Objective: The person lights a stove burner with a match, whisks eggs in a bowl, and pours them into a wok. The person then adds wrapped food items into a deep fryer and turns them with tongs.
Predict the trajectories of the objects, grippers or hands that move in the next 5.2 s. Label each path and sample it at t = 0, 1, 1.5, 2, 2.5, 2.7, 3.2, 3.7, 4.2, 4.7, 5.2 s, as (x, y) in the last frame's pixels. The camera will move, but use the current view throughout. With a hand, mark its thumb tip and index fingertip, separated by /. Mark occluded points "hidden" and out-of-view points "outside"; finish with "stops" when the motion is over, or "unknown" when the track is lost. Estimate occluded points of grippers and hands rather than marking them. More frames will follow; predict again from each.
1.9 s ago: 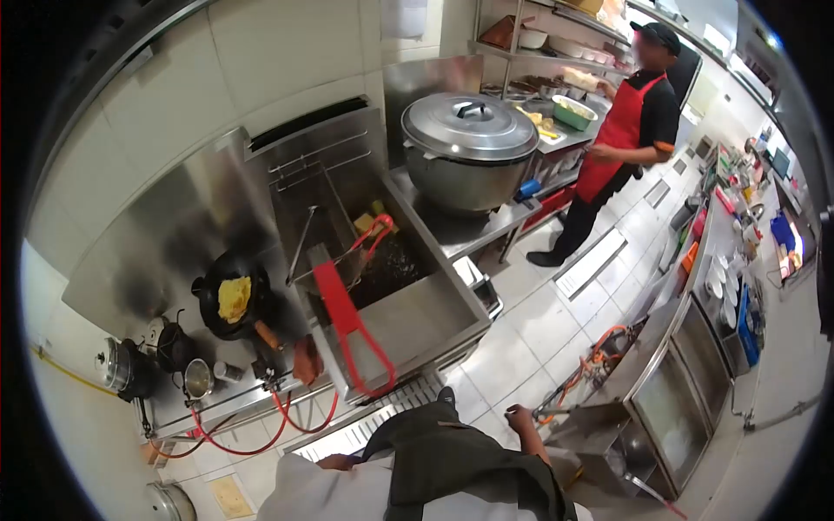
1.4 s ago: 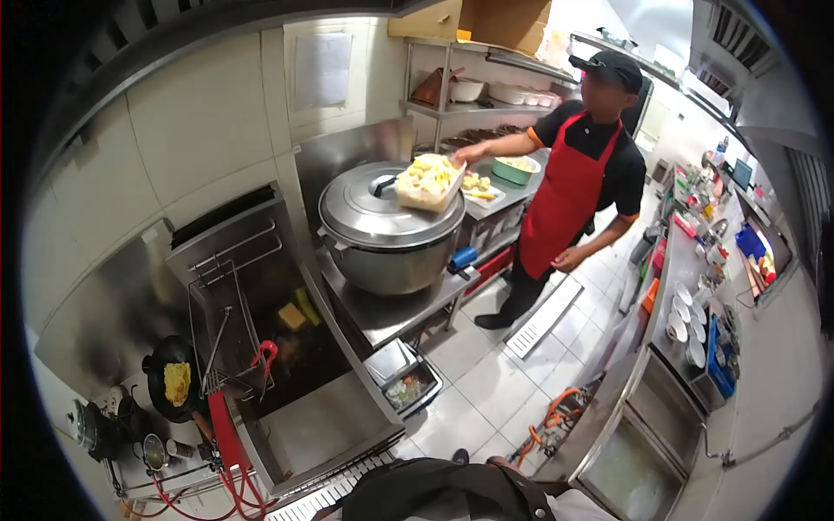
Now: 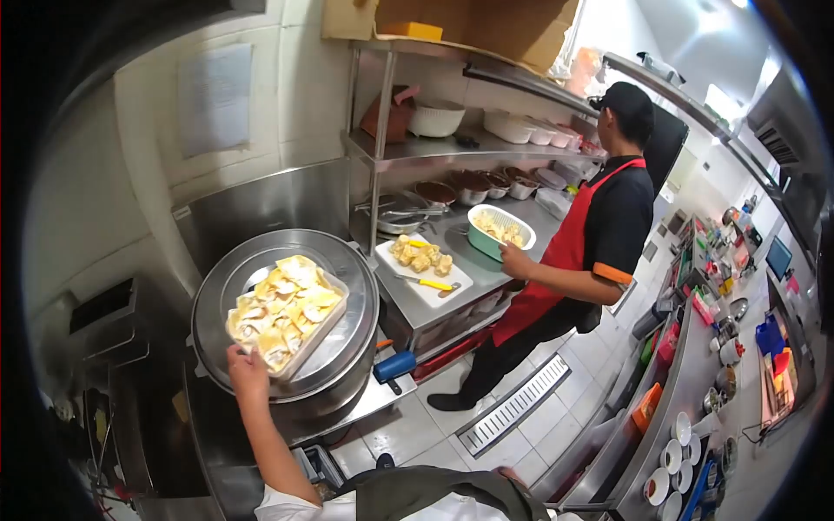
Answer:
clear plastic tray of wontons: (287, 314) (285, 314) (285, 314) (285, 314) (285, 314) (285, 314) (285, 321) (250, 481) (267, 332) (273, 319) (273, 319)
blue plastic mug: (394, 366) (389, 370) (387, 372) (381, 369) (380, 375) stops
yellow wrapped wonton: hidden hidden hidden hidden hidden hidden hidden hidden hidden (245, 264) (141, 314)

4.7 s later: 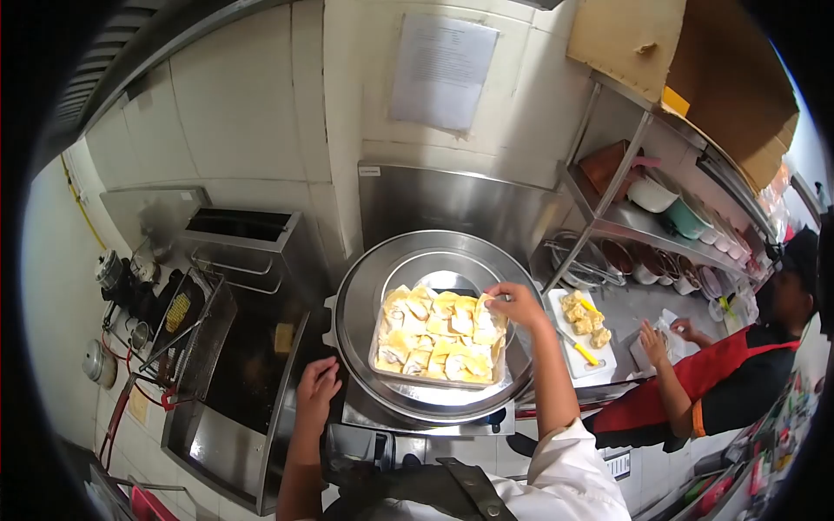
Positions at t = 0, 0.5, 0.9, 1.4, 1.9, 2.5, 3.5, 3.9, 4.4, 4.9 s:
metal tongs with red grips: (169, 397) (169, 397) (169, 397) (169, 397) (169, 397) (169, 397) (158, 391) (171, 415) (241, 413) (240, 419)
yellow wrapped wonton: (489, 317) (372, 393) (301, 411) (305, 396) (204, 448) (150, 458) (150, 458) (150, 458) (221, 428) (218, 424)
left hand: (331, 373)/(330, 363) (326, 407)/(325, 387) (379, 344)/(387, 351) (358, 342)/(373, 340) (271, 406)/(286, 400) (236, 512)/(244, 504) (227, 520)/(237, 516) outside/(235, 520) (224, 517)/(233, 513) (220, 516)/(229, 512)
right hand: (489, 303)/(491, 296) (457, 317)/(462, 317) (395, 354)/(402, 341) (397, 353)/(404, 348) (302, 404)/(307, 406) (246, 393)/(250, 389) (163, 404)/(164, 400) (165, 435)/(170, 422) (241, 423)/(251, 417) (244, 429)/(251, 423)

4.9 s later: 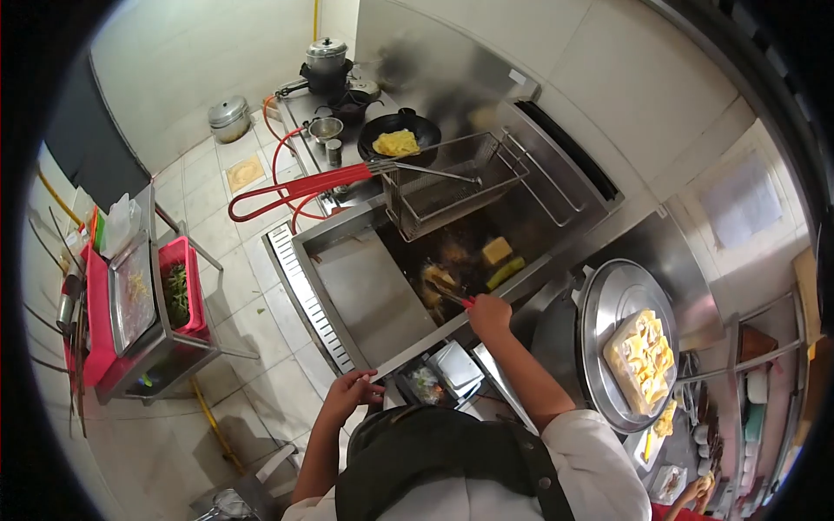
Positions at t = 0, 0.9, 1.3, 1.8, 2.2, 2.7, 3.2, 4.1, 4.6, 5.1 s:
metal tongs with red grips: (453, 294) (466, 299) (467, 298) (465, 295) (462, 298) (460, 292) (471, 266) (463, 271) (461, 257) (467, 272)
yellow wrapped wonton: (437, 284) (446, 309) (446, 310) (441, 297) (440, 285) (447, 297) stops
left hand: (367, 376)/(375, 374) (379, 378)/(387, 375) (374, 377)/(383, 373) (370, 373)/(379, 370) (372, 373)/(381, 370) (379, 374)/(388, 371) (364, 378)/(373, 374) (364, 373)/(372, 370) (343, 378)/(353, 374) (363, 364)/(371, 360)
right hand: (470, 311)/(481, 311) (480, 304)/(488, 303) (480, 303)/(490, 298) (482, 300)/(489, 299) (478, 306)/(490, 305) (481, 302)/(491, 299) (481, 274)/(485, 272) (469, 276)/(481, 273) (466, 262)/(481, 262) (488, 286)/(500, 284)

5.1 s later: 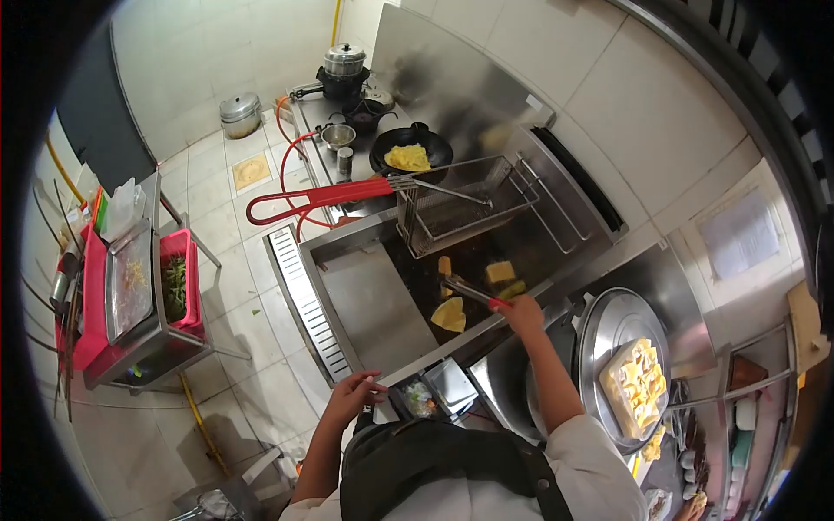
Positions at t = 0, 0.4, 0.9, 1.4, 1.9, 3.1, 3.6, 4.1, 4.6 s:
metal tongs with red grips: (474, 293) (429, 305) (416, 331) (477, 347) (690, 462) (646, 397) (496, 292) (505, 281) (507, 274)
small fried spring roll: (444, 275) (383, 304) (386, 292) (513, 318) (723, 441) hidden hidden hidden hidden
left hand: (370, 379)/(377, 375) (371, 384)/(380, 380) (377, 371)/(387, 370) (434, 386)/(433, 390) (596, 462)/(591, 462) (550, 450)/(553, 447) (402, 369)/(414, 370) (384, 347)/(396, 349) (354, 337)/(368, 339)
right hand: (496, 309)/(507, 307) (458, 322)/(471, 320) (436, 353)/(444, 348) (515, 399)/(505, 407) (676, 486)/(669, 487) (660, 445)/(664, 435) (507, 295)/(510, 298) (512, 272)/(515, 273) (513, 276)/(520, 276)

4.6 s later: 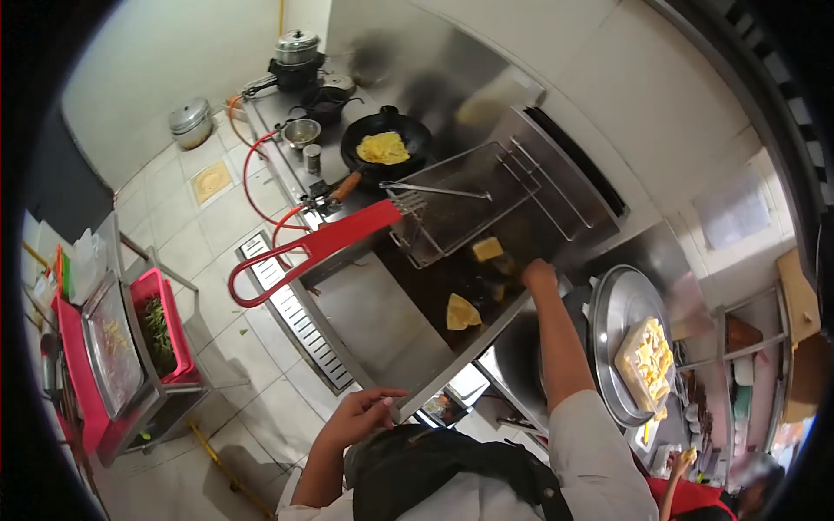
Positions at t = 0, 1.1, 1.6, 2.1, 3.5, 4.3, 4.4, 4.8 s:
metal tongs with red grips: (516, 272) (537, 290) (492, 314) (477, 268) (437, 252) stops
yellow wrapped wonton: (461, 313) (461, 313) (459, 308) hidden (493, 284) stops
yellow wrapped wonton: hidden hidden hidden hidden hidden (661, 357) (674, 354) (518, 306)
long yellow-green fritter: (503, 270) (497, 250) stops
left hand: (392, 401)/(404, 395) (407, 403)/(418, 398) (441, 410)/(450, 402) (460, 428)/(467, 419) (499, 460)/(503, 447) (563, 453)/(564, 445) (554, 453)/(555, 445) (523, 456)/(525, 444)
right hand: (525, 278)/(531, 275) (557, 306)/(563, 306) (516, 337)/(522, 339) (546, 315)/(547, 301) (515, 309)/(514, 303) (679, 365)/(680, 364) (691, 361)/(692, 360) (574, 320)/(571, 314)

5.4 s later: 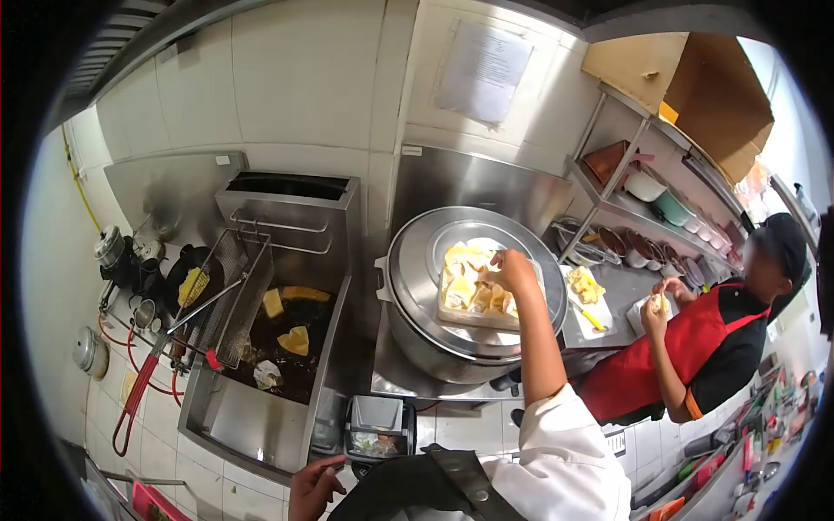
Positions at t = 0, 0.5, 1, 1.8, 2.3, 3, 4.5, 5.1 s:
metal tongs with red grips: (208, 356) (208, 356) (208, 356) (208, 356) (208, 356) (208, 356) (281, 353) (279, 353)
yellow wrapped wonton: hidden (490, 250) (284, 356) (282, 366) (282, 366) hidden hidden hidden
yellow wrapped wonton: hidden hidden hidden (485, 264) (462, 244) (265, 368) (245, 356) (250, 364)
left hand: (334, 469)/(342, 461) (353, 467)/(361, 456) (278, 479)/(288, 469) (349, 456)/(357, 447) (356, 464)/(361, 451) (251, 486)/(259, 477) (232, 490)/(241, 481) (244, 488)/(253, 478)
right hand: (490, 273)/(493, 266) (501, 240)/(503, 238) (299, 346)/(298, 341) (485, 260)/(483, 250) (465, 231)/(466, 227) (289, 312)/(287, 308) (289, 365)/(297, 356) (286, 367)/(294, 358)

